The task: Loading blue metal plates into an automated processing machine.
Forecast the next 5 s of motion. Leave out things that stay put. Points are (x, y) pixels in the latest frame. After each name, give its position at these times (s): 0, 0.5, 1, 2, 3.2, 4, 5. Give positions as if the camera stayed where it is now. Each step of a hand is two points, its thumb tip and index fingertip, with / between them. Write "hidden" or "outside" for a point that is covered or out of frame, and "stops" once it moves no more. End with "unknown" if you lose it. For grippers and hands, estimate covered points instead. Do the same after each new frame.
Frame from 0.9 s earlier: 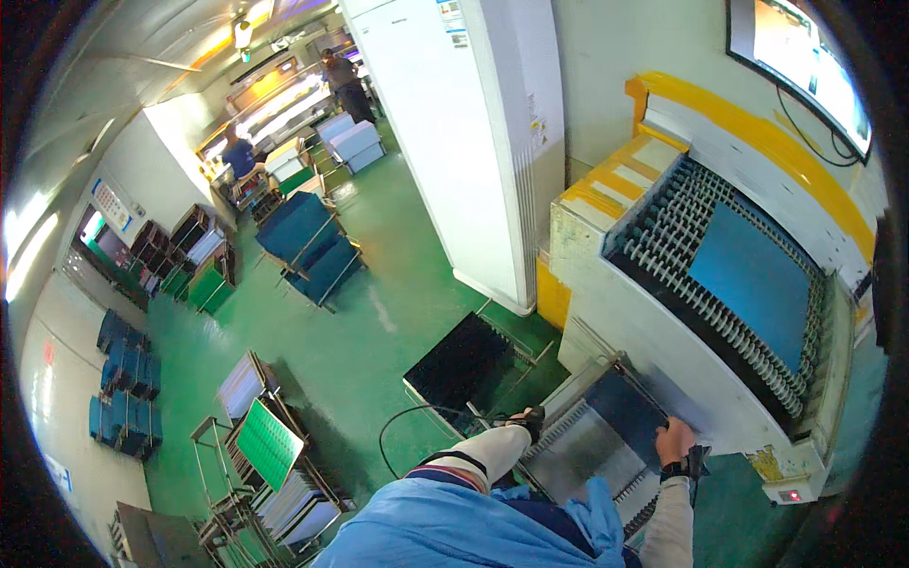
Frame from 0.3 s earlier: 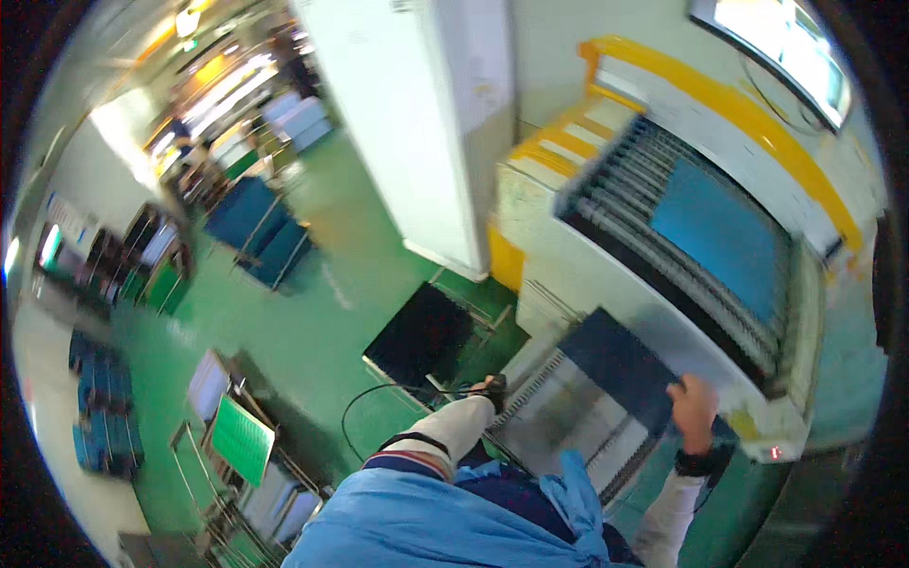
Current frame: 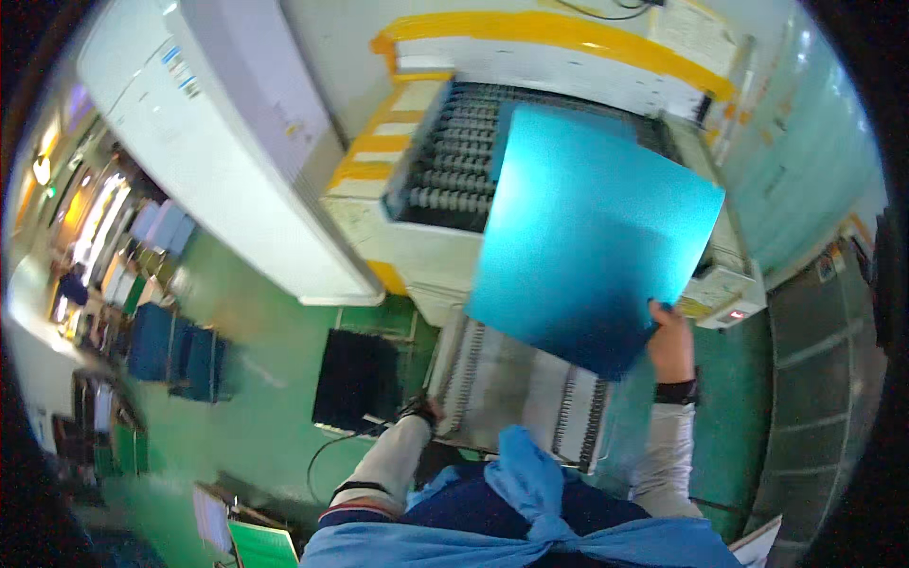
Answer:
blue metal plate: (589, 239) (605, 283) (607, 284) (602, 269) (603, 252) (605, 245) (603, 235)
right hand: (648, 316)/(647, 309) (620, 347)/(621, 345) (612, 350)/(613, 347) (610, 327)/(606, 334) (611, 305)/(610, 309) (613, 295)/(609, 302) (609, 281)/(606, 286)

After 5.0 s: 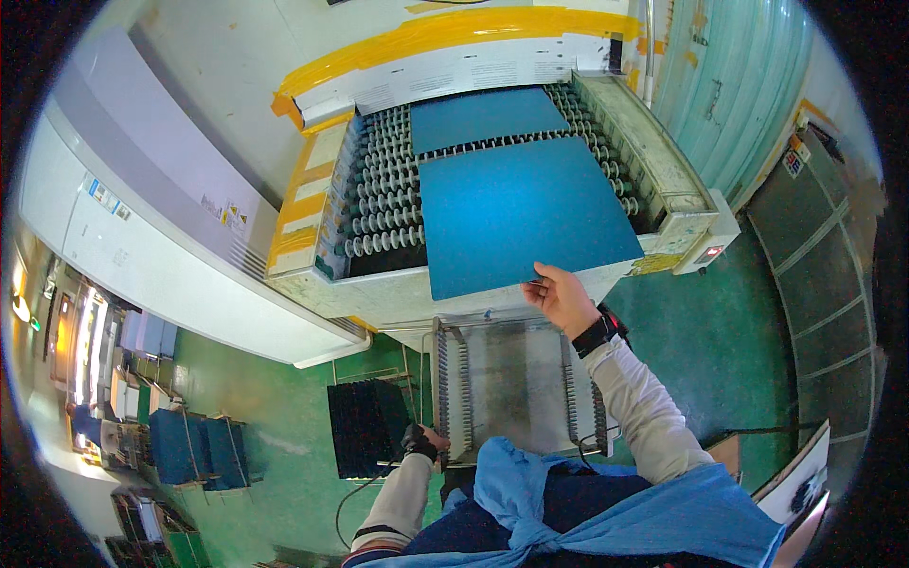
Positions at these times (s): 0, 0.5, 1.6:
slotted metal plate rack: (516, 388) (516, 388) (491, 400)
left hand: (451, 446)/(426, 438) (448, 439)/(430, 435) (508, 486)/(500, 488)
right hand: (539, 264)/(538, 270) (547, 253)/(545, 260) (480, 329)/(492, 334)

